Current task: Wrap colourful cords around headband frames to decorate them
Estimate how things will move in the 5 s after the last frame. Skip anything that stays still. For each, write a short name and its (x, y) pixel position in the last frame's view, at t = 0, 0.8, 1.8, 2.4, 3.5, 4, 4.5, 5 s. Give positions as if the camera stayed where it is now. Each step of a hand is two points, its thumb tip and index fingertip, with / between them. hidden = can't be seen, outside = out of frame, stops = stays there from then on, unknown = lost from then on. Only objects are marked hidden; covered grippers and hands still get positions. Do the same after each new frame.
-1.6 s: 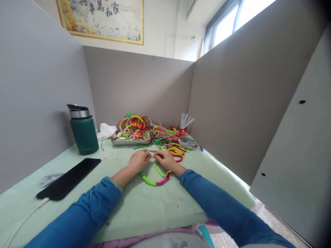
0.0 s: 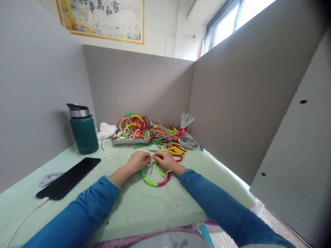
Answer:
left hand: (150, 161)/(150, 162) (153, 158)/(150, 163) (151, 156)/(154, 155) (151, 156)/(152, 158) (150, 157)/(148, 162) stops
right hand: (154, 157)/(153, 159) (154, 158)/(153, 160) (156, 153)/(158, 159) (156, 154)/(157, 161) (161, 146)/(154, 155) (155, 153)/(155, 158) (152, 158)/(152, 159) (153, 158)/(152, 160)

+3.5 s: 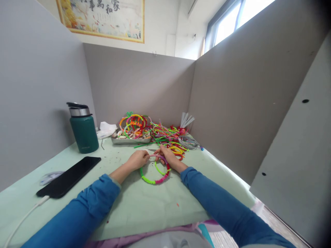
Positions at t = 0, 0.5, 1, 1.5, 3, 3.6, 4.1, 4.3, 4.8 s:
right hand: (161, 145)/(154, 154) (155, 152)/(155, 157) (153, 157)/(152, 158) (153, 157)/(152, 159) (154, 158)/(153, 160) (153, 159)/(152, 161) (154, 157)/(153, 159) (154, 158)/(153, 160) (154, 155)/(154, 157)

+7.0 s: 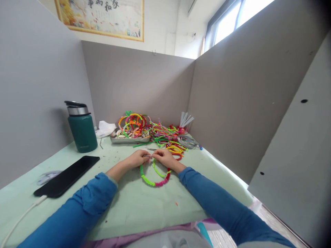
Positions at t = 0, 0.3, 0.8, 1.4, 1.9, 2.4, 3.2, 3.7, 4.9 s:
left hand: (152, 158)/(150, 162) (147, 160)/(150, 160) (151, 157)/(150, 159) (154, 156)/(151, 161) (151, 157)/(150, 161) (150, 154)/(151, 154) (151, 154)/(152, 157) stops

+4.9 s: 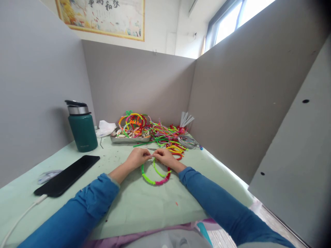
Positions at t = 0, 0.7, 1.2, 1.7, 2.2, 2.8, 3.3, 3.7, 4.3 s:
small blue-tipped tool: (201, 147) (201, 147) hidden hidden hidden hidden (149, 155) (150, 151) (151, 150)
left hand: (152, 157)/(151, 158) (153, 156)/(150, 159) (153, 157)/(151, 160) (153, 157)/(151, 160) (154, 157)/(151, 161) (155, 158)/(152, 161) (154, 159)/(152, 158) (154, 153)/(152, 156) (152, 150)/(149, 154)

